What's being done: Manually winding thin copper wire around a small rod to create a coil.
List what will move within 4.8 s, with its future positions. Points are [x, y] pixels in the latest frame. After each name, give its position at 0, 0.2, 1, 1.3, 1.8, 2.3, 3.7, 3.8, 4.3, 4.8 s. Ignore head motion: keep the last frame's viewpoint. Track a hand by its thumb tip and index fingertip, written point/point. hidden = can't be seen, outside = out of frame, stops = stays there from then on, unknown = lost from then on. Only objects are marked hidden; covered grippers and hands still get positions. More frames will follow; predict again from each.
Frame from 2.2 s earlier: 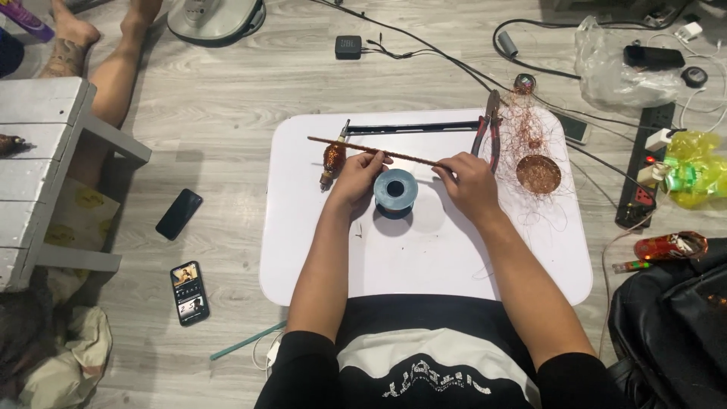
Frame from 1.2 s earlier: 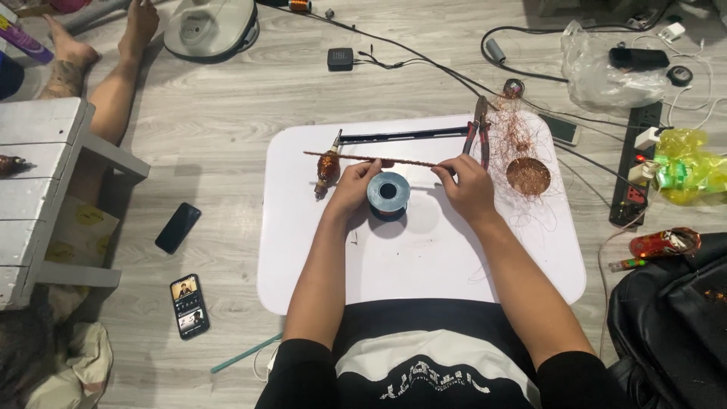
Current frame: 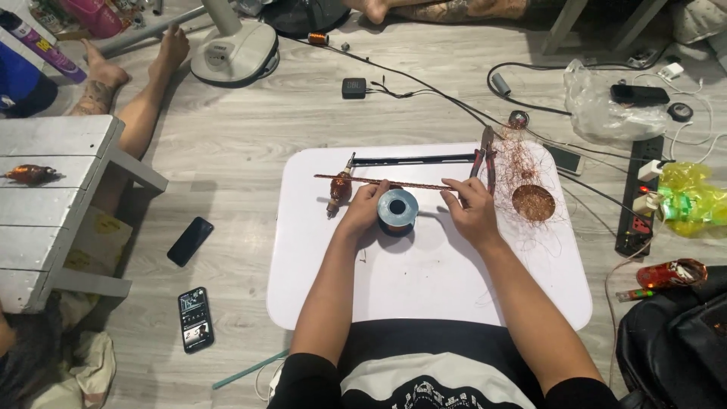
thin rod wound with copper wire: [386, 183] [384, 180] [382, 174] [375, 172] [367, 170] [364, 167] [390, 181] [390, 180] [387, 182] [392, 186]
blue wire spool: [398, 210] [398, 210] [395, 208] [417, 214] [452, 250] [463, 288] [430, 292] stops
left hand: [392, 178]/[396, 202] [387, 173]/[392, 198] [378, 170]/[385, 191] [370, 169]/[381, 191] [367, 167]/[379, 188] [363, 167]/[375, 183] [397, 182]/[403, 199] [399, 183]/[405, 200] [406, 188]/[405, 207] [408, 190]/[413, 203]
right hand: [441, 191]/[441, 182] [440, 195]/[439, 182] [402, 224]/[397, 206] [406, 231]/[419, 215] [452, 279]/[461, 260] [484, 314]/[472, 289] [437, 197]/[442, 213] [436, 195]/[442, 211] [433, 201]/[444, 203] [430, 206]/[439, 203]

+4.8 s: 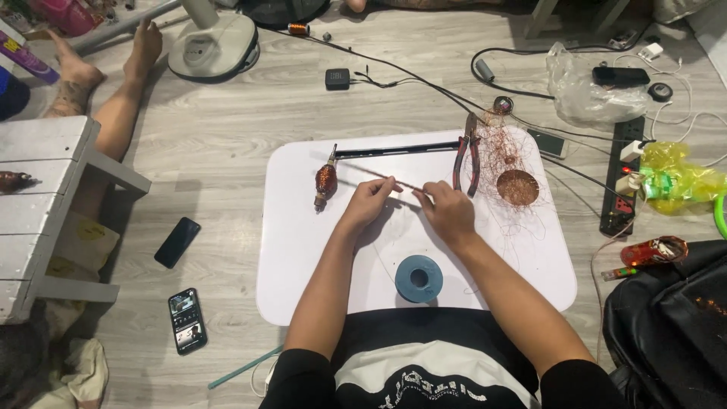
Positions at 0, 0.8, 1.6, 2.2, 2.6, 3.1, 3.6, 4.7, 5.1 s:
thin rod wound with copper wire: [377, 175] [378, 166] [370, 168] [365, 161] [367, 160] [366, 166] [365, 164] [365, 164] [358, 163]
left hand: [393, 178]/[399, 192] [380, 177]/[389, 182] [378, 171]/[386, 187] [378, 170]/[388, 182] [375, 167]/[385, 179] [384, 172]/[390, 178] [383, 175]/[392, 181] [386, 173]/[394, 178] [379, 170]/[391, 176]
right hand: [416, 194]/[425, 191] [424, 186]/[432, 187] [420, 188]/[427, 188] [415, 191]/[415, 186] [411, 192]/[407, 186] [413, 189]/[411, 180] [420, 185]/[415, 185] [414, 185]/[417, 186] [420, 182]/[415, 191]

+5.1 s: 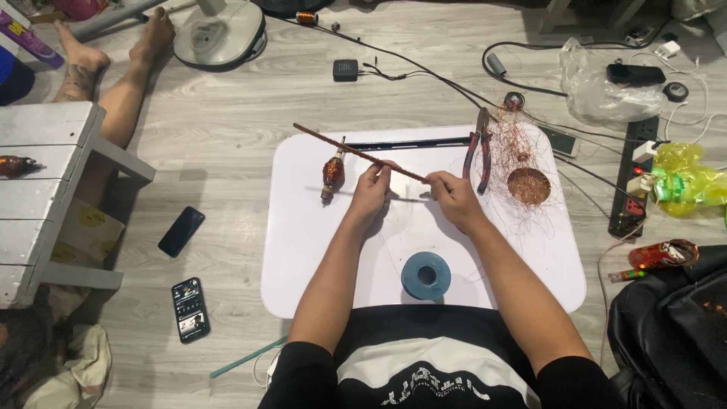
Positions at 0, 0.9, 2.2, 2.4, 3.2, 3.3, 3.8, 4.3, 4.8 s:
thin rod wound with copper wire: [367, 156] [367, 164] [366, 164] [369, 162] [374, 169] stops
left hand: [389, 164]/[400, 170] [394, 167]/[400, 177] [393, 166]/[402, 186] stops
right hand: [430, 177]/[424, 186] [422, 186]/[427, 184] [425, 183]/[421, 184] [432, 173]/[428, 194] [430, 178]/[429, 169] [431, 183]/[430, 166] [428, 182]/[425, 178] [428, 179]/[423, 176] [427, 184]/[427, 181]

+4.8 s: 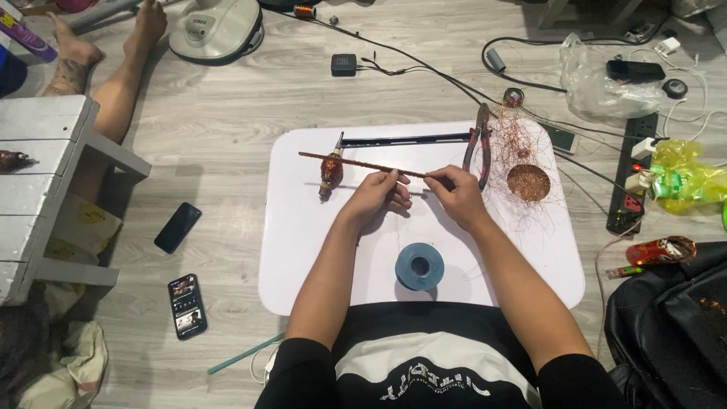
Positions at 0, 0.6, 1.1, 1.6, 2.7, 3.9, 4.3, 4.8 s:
left hand: [395, 169]/[407, 182] [398, 171]/[406, 185] [407, 178]/[415, 190] [403, 175]/[414, 187] [405, 170]/[412, 190] [389, 164]/[403, 181] [400, 167]/[409, 186] [400, 168]/[406, 192]

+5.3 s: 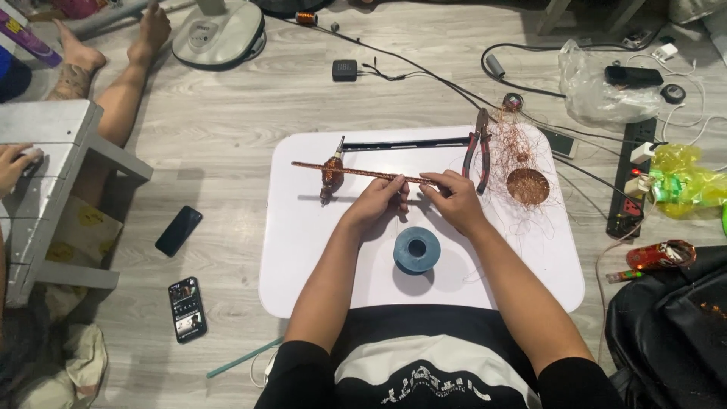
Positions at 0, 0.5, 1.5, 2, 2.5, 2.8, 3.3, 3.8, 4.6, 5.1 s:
left hand: [403, 174]/[410, 193] [410, 186]/[417, 200] [403, 176]/[409, 195] [403, 174]/[404, 196] [408, 179]/[412, 199] [400, 171]/[406, 200] [401, 178]/[403, 191] [401, 173]/[404, 195] [410, 187]/[419, 187] [408, 188]/[419, 192]

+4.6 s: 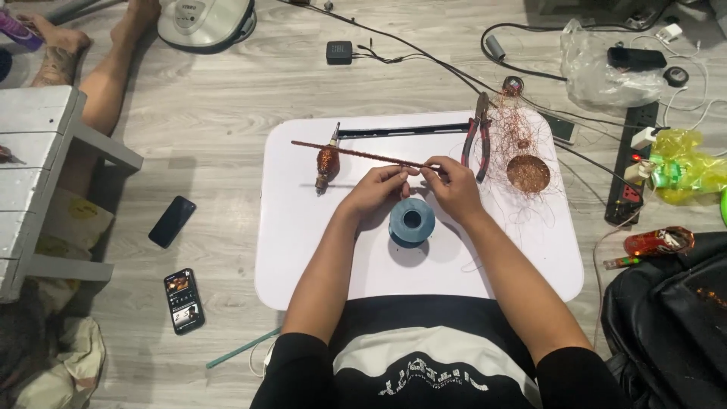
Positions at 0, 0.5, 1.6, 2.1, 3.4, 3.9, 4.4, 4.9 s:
left hand: [408, 174]/[418, 174] [406, 175]/[417, 178] [399, 158]/[403, 177] [397, 160]/[400, 171] [409, 165]/[413, 188] [411, 170]/[415, 187] [404, 166]/[411, 185] [403, 163]/[406, 187]

